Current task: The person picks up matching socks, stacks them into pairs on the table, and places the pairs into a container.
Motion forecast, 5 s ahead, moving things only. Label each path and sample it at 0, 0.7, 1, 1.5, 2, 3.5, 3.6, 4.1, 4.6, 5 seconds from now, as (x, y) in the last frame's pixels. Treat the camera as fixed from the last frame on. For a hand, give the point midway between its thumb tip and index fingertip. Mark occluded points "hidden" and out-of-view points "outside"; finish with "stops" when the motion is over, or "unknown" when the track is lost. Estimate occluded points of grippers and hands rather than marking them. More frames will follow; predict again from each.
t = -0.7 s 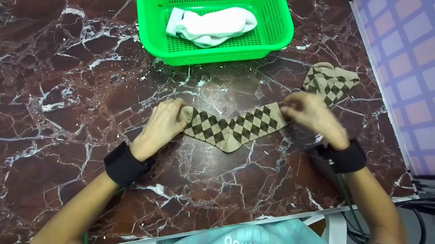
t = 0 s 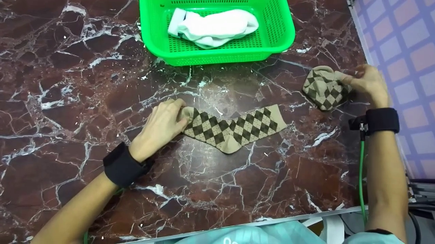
brown argyle sock: (326, 89) (329, 89) (328, 88) (335, 71) (306, 84) (257, 95) (256, 94) (240, 95) (238, 122) (239, 128)
left hand: (182, 111) (184, 108) (185, 107) (194, 101) (265, 102) (245, 67) (242, 67) (194, 69) (174, 100) (175, 110)
right hand: (346, 70) (351, 59) (359, 45) (377, 27) (331, 52) (273, 91) (272, 92) (285, 108) (296, 113) (295, 113)

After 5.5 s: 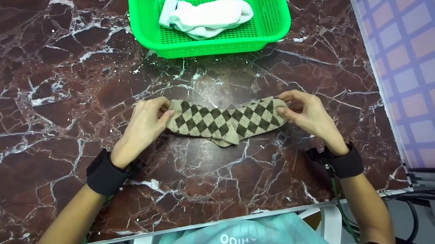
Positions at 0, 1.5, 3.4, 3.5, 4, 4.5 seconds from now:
brown argyle sock: (228, 123) (222, 115) (237, 100) (236, 99) (235, 114) (229, 122)
left hand: (171, 108) (278, 107) (184, 42) (179, 48) (167, 89) (172, 107)
right hand: (276, 103) (292, 96) (280, 112) (288, 107) (295, 93) (273, 101)

